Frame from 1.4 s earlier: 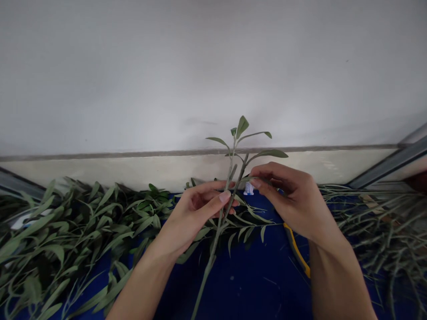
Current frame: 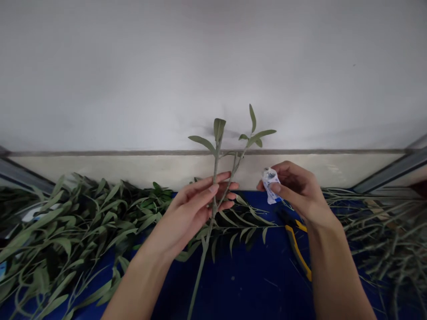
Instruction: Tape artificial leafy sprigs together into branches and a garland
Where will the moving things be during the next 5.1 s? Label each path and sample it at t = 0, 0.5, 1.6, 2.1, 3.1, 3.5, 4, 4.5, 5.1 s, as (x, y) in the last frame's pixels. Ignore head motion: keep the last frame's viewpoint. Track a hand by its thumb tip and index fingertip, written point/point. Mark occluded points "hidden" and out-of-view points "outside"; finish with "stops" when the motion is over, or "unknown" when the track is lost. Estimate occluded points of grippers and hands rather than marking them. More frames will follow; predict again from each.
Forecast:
forked artificial olive branch: (213, 213) (222, 213) (223, 214) (225, 216) (224, 216) stops
small white and blue glue tube: (271, 185) (260, 182) (260, 183) (258, 184) (254, 183) (252, 183) (255, 182) (255, 181) (247, 181)
left hand: (222, 186)/(232, 176) (234, 201)/(235, 182) (235, 203)/(234, 184) (237, 206)/(237, 186) (237, 206)/(236, 186) (237, 206)/(238, 188) (236, 206)/(236, 186) (234, 205)/(230, 184) (235, 207)/(216, 196)
right hand: (268, 186)/(268, 179) (253, 185)/(254, 179) (254, 185)/(255, 179) (253, 187)/(254, 179) (253, 191)/(254, 179) (253, 190)/(254, 177) (254, 187)/(258, 177) (246, 192)/(264, 190) (247, 185)/(255, 196)

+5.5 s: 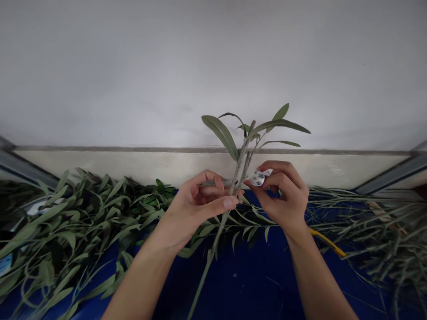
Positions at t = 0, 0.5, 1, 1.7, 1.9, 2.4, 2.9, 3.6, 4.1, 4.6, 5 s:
small white and blue glue tube: (260, 177) (268, 170) (258, 177) (290, 166) (264, 176) (252, 184) stops
thin green stem offcut: hidden hidden hidden hidden hidden hidden hidden hidden hidden (298, 170) (286, 172)
left hand: (241, 200)/(222, 192) (240, 196)/(224, 193) (240, 199)/(224, 193) (236, 193)/(221, 189) (235, 192)/(220, 189) (235, 192)/(221, 188) (237, 192)/(222, 188) (248, 198)/(231, 195) (247, 197)/(229, 193) (246, 199)/(230, 193) (246, 201)/(229, 195)
right hand: (253, 182)/(263, 194) (262, 177)/(277, 169) (257, 181)/(256, 171) (283, 173)/(294, 162) (262, 178)/(266, 170) (251, 185)/(255, 183) (251, 186)/(256, 185) (295, 197)/(297, 197) (321, 173)/(322, 172) (293, 171)/(297, 170) (291, 165)/(294, 168)

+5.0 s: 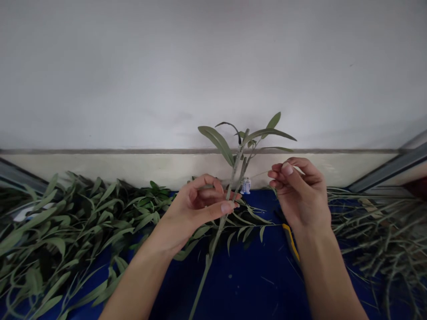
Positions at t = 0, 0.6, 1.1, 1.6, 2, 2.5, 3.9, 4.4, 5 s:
thin green stem offcut: (278, 172) (265, 173) (264, 173) (261, 173) (260, 175) (261, 174) (268, 175) (269, 175) (286, 170)
left hand: (238, 202)/(221, 197) (242, 210)/(224, 198) (242, 210)/(223, 198) (240, 208)/(223, 196) (239, 209)/(222, 196) (238, 209)/(222, 195) (232, 193)/(222, 191) stops
right hand: (282, 166)/(285, 168) (273, 168)/(280, 168) (270, 167)/(275, 170) (267, 170)/(273, 174) (265, 171)/(273, 177) (266, 168)/(272, 175) (273, 171)/(280, 172) (277, 173)/(285, 177) (291, 166)/(299, 171)

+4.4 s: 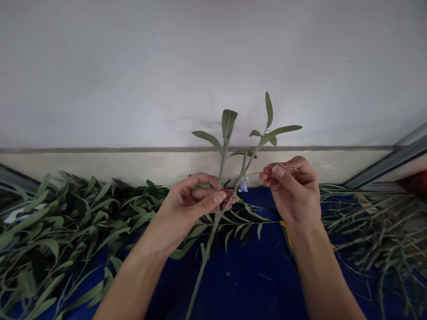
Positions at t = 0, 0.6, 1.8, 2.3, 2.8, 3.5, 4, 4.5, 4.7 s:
forked artificial olive branch: (218, 215) (219, 215) (211, 211) (200, 210) (199, 214) (177, 211) (124, 229) (102, 238) (116, 233)
thin green stem offcut: (266, 172) (282, 167) (359, 176) hidden hidden hidden hidden hidden hidden
two-leaf artificial sprig: hidden hidden hidden hidden hidden hidden hidden (155, 221) (187, 182)
left hand: (230, 194)/(221, 189) (230, 194)/(225, 191) (221, 186)/(216, 188) (210, 188)/(204, 190) (209, 192)/(206, 191) (186, 191)/(181, 191) (132, 211)/(130, 206) (112, 217)/(111, 208) (125, 215)/(124, 207)
right hand: (273, 170)/(281, 174) (288, 164)/(296, 168) (366, 171)/(380, 172) unknown

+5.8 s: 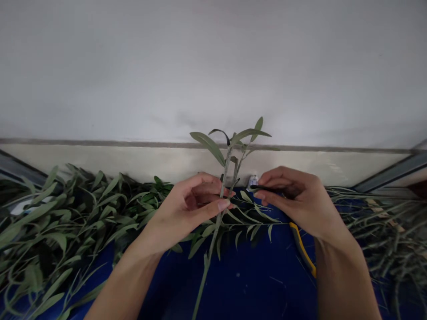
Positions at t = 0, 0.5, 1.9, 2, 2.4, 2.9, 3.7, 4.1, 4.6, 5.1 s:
forked artificial olive branch: (220, 217) (220, 221) (223, 224) (223, 224) (222, 224) (222, 219) (212, 212) (217, 210) stops
small white and blue glue tube: (253, 182) (253, 182) hidden hidden hidden hidden (252, 182) (257, 193) (245, 192) (245, 192)
two-leaf artificial sprig: (262, 188) (265, 181) (266, 183) (266, 183) (264, 182) (262, 179) (236, 166) (225, 157) (228, 159) (228, 160)
left hand: (232, 203)/(225, 193) (236, 216)/(233, 185) (240, 221)/(238, 190) (240, 221)/(239, 192) (238, 219)/(238, 193) (234, 208)/(236, 185) (218, 196)/(225, 175) (216, 192)/(217, 172) (219, 197)/(219, 173) (218, 195)/(219, 172)
right hand: (255, 194)/(258, 184) (254, 179)/(254, 173) (253, 183)/(254, 180) (253, 184)/(253, 183) (248, 185)/(250, 184) (250, 182)/(256, 175) (251, 178)/(256, 180) (252, 195)/(252, 188) (238, 197)/(239, 192) (238, 197)/(240, 191)

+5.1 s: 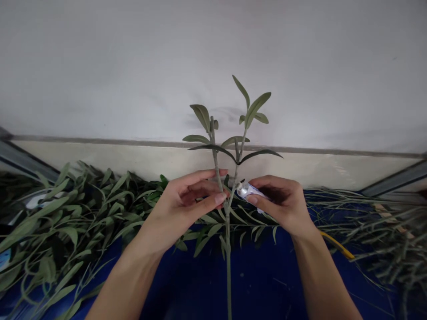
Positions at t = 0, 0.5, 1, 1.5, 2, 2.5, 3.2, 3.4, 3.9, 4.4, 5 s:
forked artificial olive branch: (227, 211) (226, 208) (224, 207) (224, 209) (222, 209) (223, 208) (223, 210) (221, 207) (223, 205) (221, 204) (189, 204)
small white and blue glue tube: (252, 193) (253, 191) (254, 188) (253, 190) (251, 190) (254, 190) (259, 184) (289, 162) (259, 181) (253, 183) (251, 185)
two-leaf artificial sprig: (238, 161) (235, 159) (234, 159) (234, 159) (233, 160) (232, 160) (234, 159) (231, 157) (231, 157) (230, 156) (202, 157)
left hand: (227, 196)/(228, 173) (226, 194)/(225, 171) (225, 194)/(225, 171) (225, 194)/(226, 172) (224, 194)/(224, 172) (225, 193)/(225, 172) (224, 193)/(225, 171) (221, 192)/(221, 171) (226, 190)/(222, 169) (225, 189)/(221, 170) (190, 191)/(191, 171)
right hand: (246, 197)/(248, 192) (247, 195)/(249, 188) (248, 191)/(249, 185) (245, 193)/(247, 186) (245, 194)/(246, 187) (246, 193)/(248, 187) (253, 184)/(255, 178) (288, 166)/(294, 158) (262, 181)/(262, 178) (255, 184)/(256, 181) (263, 178)/(268, 179)

